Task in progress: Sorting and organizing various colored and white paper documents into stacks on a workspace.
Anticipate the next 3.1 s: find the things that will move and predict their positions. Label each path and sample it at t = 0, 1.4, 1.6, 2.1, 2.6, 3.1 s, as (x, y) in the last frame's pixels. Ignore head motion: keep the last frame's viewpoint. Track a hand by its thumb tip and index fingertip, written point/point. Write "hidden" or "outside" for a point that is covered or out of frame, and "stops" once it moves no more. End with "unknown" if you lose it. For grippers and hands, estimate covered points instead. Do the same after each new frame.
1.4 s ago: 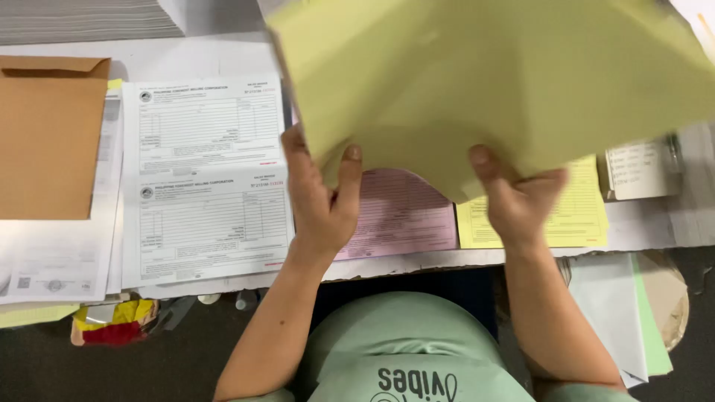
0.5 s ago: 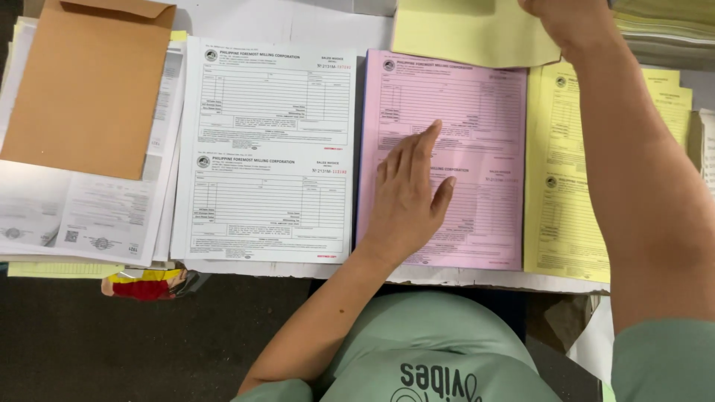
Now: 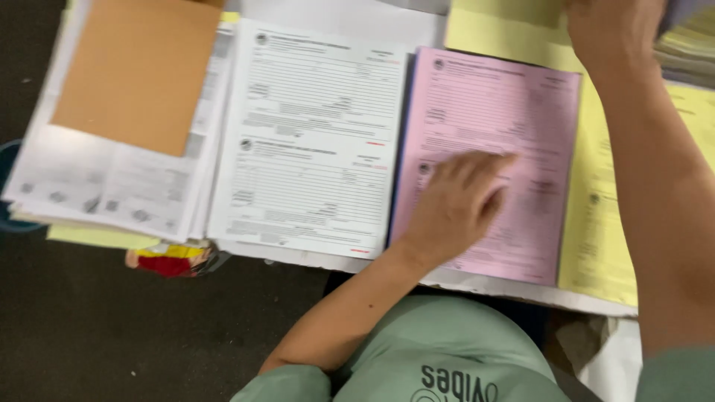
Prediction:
bundle of white, pink and yellow forms: hidden hidden hidden hidden (479, 167) outside
white invoice sheet: (309, 140) (317, 147) (364, 85) (496, 168) hidden hidden
white invoice sheet: hidden hidden (305, 164) (315, 149) (242, 75) (436, 65)
left hand: (506, 197)/(515, 157) (303, 236)/(317, 213) (295, 237)/(301, 230) (269, 207)/(261, 194) (214, 160)/(163, 122) (425, 157)/(457, 140)

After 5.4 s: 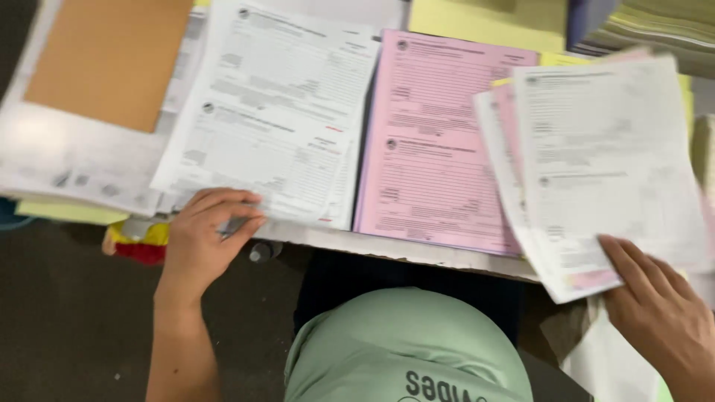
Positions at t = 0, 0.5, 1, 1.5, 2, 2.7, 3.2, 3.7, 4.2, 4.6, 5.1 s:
bundle of white, pink and yellow forms: (598, 173) (647, 137) outside (473, 134) (461, 121) (596, 146) (579, 166) (609, 156) (688, 161) outside (516, 71)
white invoice sheet: (271, 117) (271, 99) (430, 138) hidden hidden hidden hidden hidden hidden hidden hidden
white invoice sheet: hidden hidden (286, 119) (286, 119) (286, 119) (286, 119) (273, 109) (284, 116) (362, 122) (417, 152) hidden
left hand: (257, 217)/(251, 209) (223, 167)/(219, 151) (437, 241)/(445, 228) (440, 232)/(444, 222) (456, 210)/(443, 202) (280, 237)/(283, 206) (263, 209)/(258, 202) (278, 216)/(264, 191) (382, 228)/(414, 208) (427, 245)/(435, 232) (398, 256)/(389, 242)

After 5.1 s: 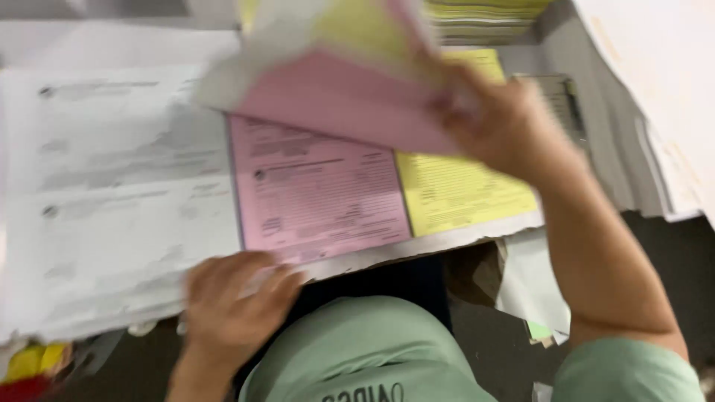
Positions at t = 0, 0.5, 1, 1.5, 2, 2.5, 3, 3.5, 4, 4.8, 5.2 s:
bundle of white, pink and yellow forms: (346, 78) (470, 139) (448, 130) (480, 124) (420, 131) (308, 143) (306, 141) (310, 129) (425, 120) (467, 125) (474, 126)
white invoice sheet: (128, 195) (141, 181) (39, 172) (287, 165) (291, 162) hidden hidden hidden hidden hidden hidden
left hand: (295, 281)/(280, 271) (165, 293)/(159, 284) (107, 250)/(101, 215) (326, 263)/(327, 252) (338, 254)/(335, 242) (345, 240)/(347, 234) (339, 246)/(337, 213) (324, 230)/(333, 215) (247, 281)/(218, 245) (121, 282)/(111, 277) (81, 259)/(48, 233)
right hand: (438, 107)/(440, 76) (484, 234)/(492, 219) (488, 217)/(497, 217) (516, 192)/(520, 191) unknown

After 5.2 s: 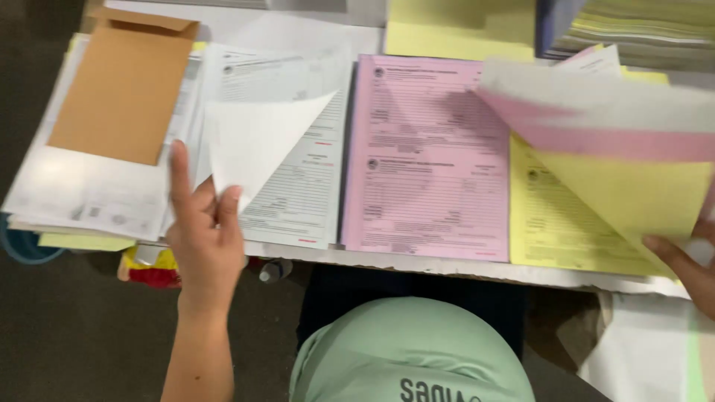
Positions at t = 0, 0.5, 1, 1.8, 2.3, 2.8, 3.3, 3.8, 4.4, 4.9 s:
bundle of white, pink and yellow forms: (620, 151) outside (422, 132) (615, 171) (635, 158) (552, 148) (446, 134) (509, 68) (587, 181) (636, 149)
white invoice sheet: (274, 128) (401, 165) hidden hidden hidden hidden hidden hidden hidden hidden
white invoice sheet: hidden (271, 149) (271, 149) (288, 141) (260, 135) (434, 153) hidden hidden hidden hidden
white invoice sheet: hidden hidden hidden hidden hidden (274, 153) (274, 153) (274, 153) (262, 149) (263, 134)
left hand: (243, 191)/(230, 166) (427, 258)/(437, 243) (443, 237)/(451, 229) (276, 237)/(271, 229) (248, 182)/(231, 152) (434, 256)/(442, 238) (448, 241)/(452, 226) (390, 231)/(393, 215) (259, 244)/(255, 239) (225, 173)/(198, 150)
right hand: (657, 248)/(657, 243) (695, 175)/(696, 143) (483, 207)/(475, 193) (630, 274)/(638, 285) (675, 242)/(688, 230) unknown

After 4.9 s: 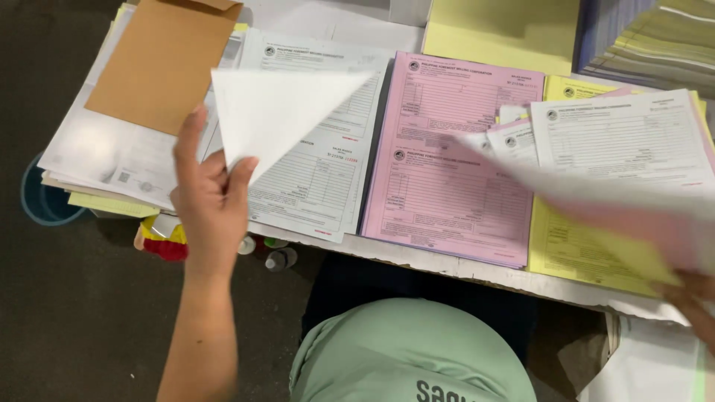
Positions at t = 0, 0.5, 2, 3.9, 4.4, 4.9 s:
bundle of white, pink and yellow forms: (650, 169) outside (476, 150) (604, 175) (570, 161) (528, 143)
white invoice sheet: (293, 117) (442, 149) hidden hidden hidden hidden
white invoice sheet: hidden (298, 128) (298, 128) (289, 130) (348, 94) (428, 159)
left hand: (254, 150)/(231, 125) (435, 246)/(442, 230) (449, 225)/(445, 223) (265, 216)/(260, 207) (335, 183)/(372, 155) (430, 250)/(441, 237)

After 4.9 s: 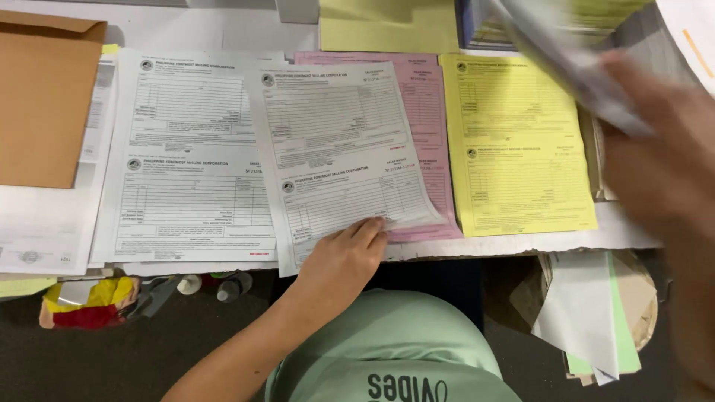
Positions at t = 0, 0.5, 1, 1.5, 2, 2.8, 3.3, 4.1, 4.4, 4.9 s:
bundle of white, pink and yellow forms: (441, 129) (382, 115) (384, 140) (455, 144) (498, 153) (493, 141) (509, 91) (407, 167) (455, 139) (444, 154)
left hand: (368, 252)/(376, 237) (373, 252)/(375, 245) (381, 232)/(386, 225) (395, 246)/(396, 218) (394, 250)/(392, 209) (432, 264)/(431, 209) (484, 292)/(482, 231) (335, 146)/(300, 100) (313, 190)/(234, 143) (307, 235)/(280, 208)

